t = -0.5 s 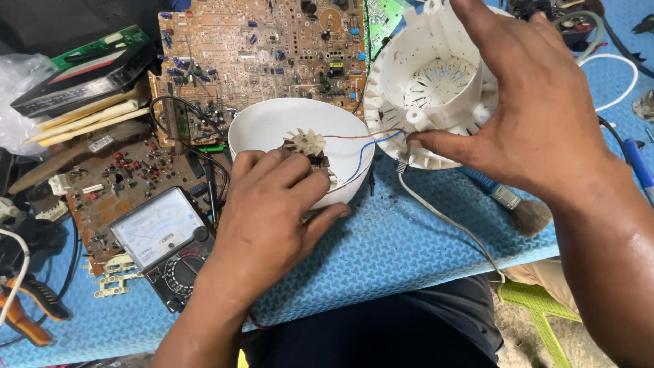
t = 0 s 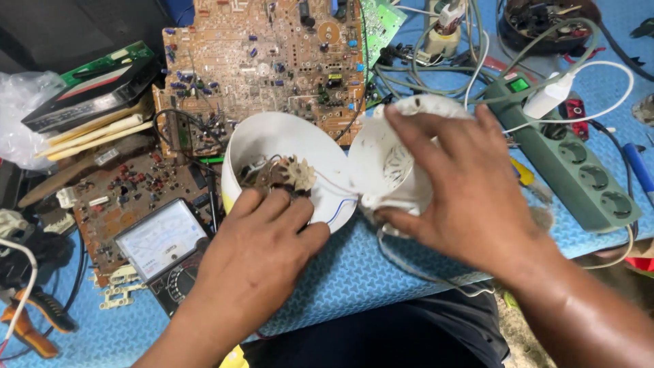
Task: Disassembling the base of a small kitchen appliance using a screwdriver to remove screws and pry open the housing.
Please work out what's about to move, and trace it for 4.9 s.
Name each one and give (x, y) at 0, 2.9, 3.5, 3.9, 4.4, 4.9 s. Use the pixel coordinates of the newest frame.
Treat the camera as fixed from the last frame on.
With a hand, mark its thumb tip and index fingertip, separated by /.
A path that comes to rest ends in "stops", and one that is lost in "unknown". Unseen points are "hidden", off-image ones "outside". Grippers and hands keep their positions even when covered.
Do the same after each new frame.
round white vented base cover: (407, 164) (393, 202) (400, 205) stops
left hand: (302, 245)/(307, 243) (370, 258)/(369, 260) (381, 255)/(407, 212) (397, 287)/(399, 275) (378, 274)/(388, 256) (375, 271)/(383, 257)
right hand: (379, 219)/(392, 110) (471, 144)/(459, 138) (465, 205)/(460, 191) (476, 183)/(471, 176) (428, 167)/(420, 164) (425, 171)/(431, 162)

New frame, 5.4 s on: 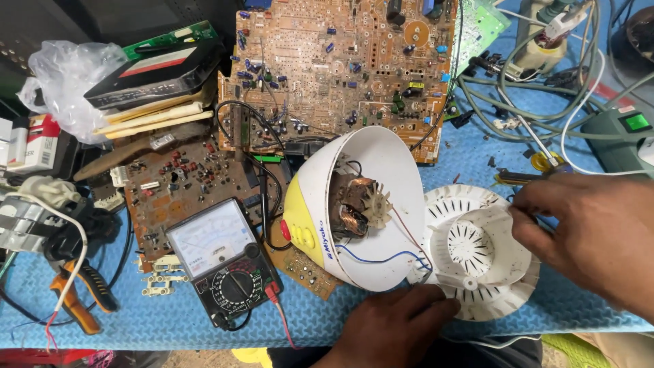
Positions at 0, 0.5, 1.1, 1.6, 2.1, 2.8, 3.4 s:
large blue and black screwdriver: (552, 163) (552, 163) (552, 163) (552, 163) (552, 163) (591, 244) (568, 253)
right hand: (512, 216)/(519, 212) (557, 199)/(543, 190) (603, 260)/(603, 245) (599, 239)/(618, 209) (590, 229)/(609, 205) (612, 294)/(631, 250) (603, 308)/(608, 261)

